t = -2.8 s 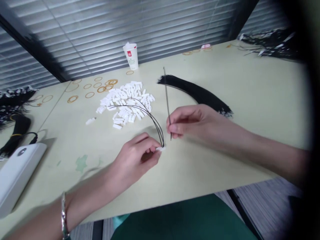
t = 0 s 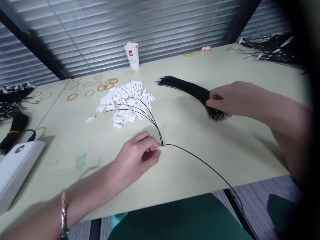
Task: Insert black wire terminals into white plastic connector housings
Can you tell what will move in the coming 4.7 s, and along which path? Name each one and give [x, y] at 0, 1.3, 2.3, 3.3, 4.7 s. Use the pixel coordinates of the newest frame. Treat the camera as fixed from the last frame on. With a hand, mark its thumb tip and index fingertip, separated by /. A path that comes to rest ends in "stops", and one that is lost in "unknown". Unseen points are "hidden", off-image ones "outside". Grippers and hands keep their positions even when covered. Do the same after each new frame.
thin black wire: hidden [188, 77] [192, 108] [204, 114] [203, 185]
right hand: [211, 101]/[219, 104] [212, 87]/[214, 92] [167, 141]/[165, 142] [165, 141]/[165, 143] [184, 128]/[182, 131]

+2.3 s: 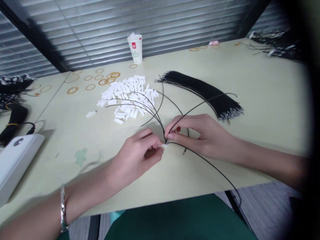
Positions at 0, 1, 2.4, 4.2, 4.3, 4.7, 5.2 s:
thin black wire: [200, 105] [213, 111] [207, 185] [197, 183] [190, 182] [174, 182] [190, 183]
left hand: [161, 149]/[162, 150] [160, 149]/[162, 151] [160, 149]/[163, 150] [160, 149]/[161, 152] [160, 149]/[160, 153] [159, 149]/[156, 155] [160, 148]/[157, 154]
right hand: [171, 139]/[168, 140] [169, 138]/[168, 140] [188, 126]/[186, 129] unknown

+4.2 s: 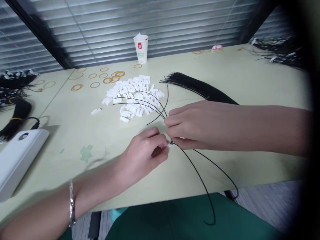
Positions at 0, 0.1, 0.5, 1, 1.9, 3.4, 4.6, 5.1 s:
white connector housing with black wires: [170, 145] [170, 145] [169, 144] [169, 144] [169, 144] [169, 145] [166, 144] [153, 145]
thin black wire: [218, 166] [218, 165] [214, 167] [216, 164] [217, 165] [211, 164] hidden hidden
thin black wire: [202, 181] [196, 181] [179, 181] [196, 182] [203, 182] [198, 177] hidden hidden
left hand: [166, 148]/[166, 151] [166, 148]/[165, 151] [164, 148]/[162, 154] [165, 147]/[163, 153] [164, 147]/[162, 154] [164, 148]/[166, 152] [170, 146]/[173, 144] [151, 135]/[156, 132]

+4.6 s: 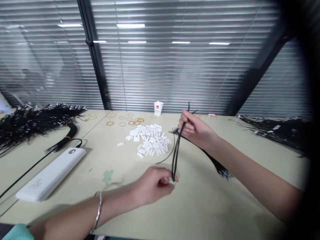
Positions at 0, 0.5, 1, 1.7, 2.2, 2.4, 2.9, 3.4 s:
white connector housing with black wires: [173, 182] [164, 177] [173, 184] [172, 192] [172, 188] stops
thin black wire: [173, 150] hidden hidden [239, 152] [225, 174] [216, 173] [216, 178] [215, 173]
left hand: [175, 187]/[178, 186] [164, 170]/[167, 168] [174, 178]/[172, 182] [173, 191]/[166, 191] [172, 190]/[165, 190] [173, 190]/[166, 190] [174, 188]/[168, 191] [173, 187]/[165, 191]
right hand: [185, 111]/[184, 123] [161, 155]/[158, 156] [176, 147]/[172, 148] [189, 157]/[187, 163] [174, 179]/[173, 182] [174, 179]/[174, 183] [176, 181]/[176, 187] [173, 179]/[177, 186]

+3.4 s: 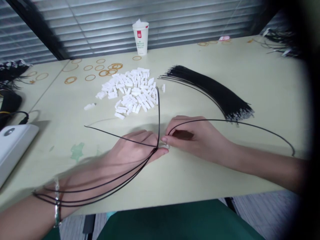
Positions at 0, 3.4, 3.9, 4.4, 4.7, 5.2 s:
thin black wire: [233, 121] hidden hidden hidden [141, 118] [141, 119]
thin black wire: hidden hidden [185, 97] [150, 104] [159, 107] [161, 107]

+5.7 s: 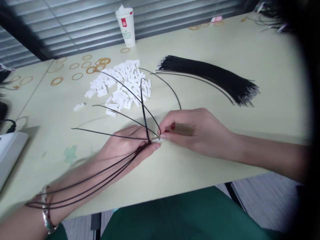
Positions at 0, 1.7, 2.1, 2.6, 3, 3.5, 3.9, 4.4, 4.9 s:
thin black wire: [136, 97] [137, 112] [137, 112] [138, 111] [138, 111] [135, 109] [136, 109] [132, 118] [132, 118]
thin black wire: [167, 84] [169, 91] [151, 102] [230, 86] [235, 139] [144, 104] [178, 86] [141, 97] [139, 98]
right hand: [165, 135]/[164, 138] [201, 106]/[207, 111] [169, 131]/[161, 127] [161, 130]/[162, 129] [162, 129]/[162, 129] [163, 128]/[166, 126] [163, 133]/[166, 131] [164, 132]/[166, 134] [164, 133]/[167, 135]

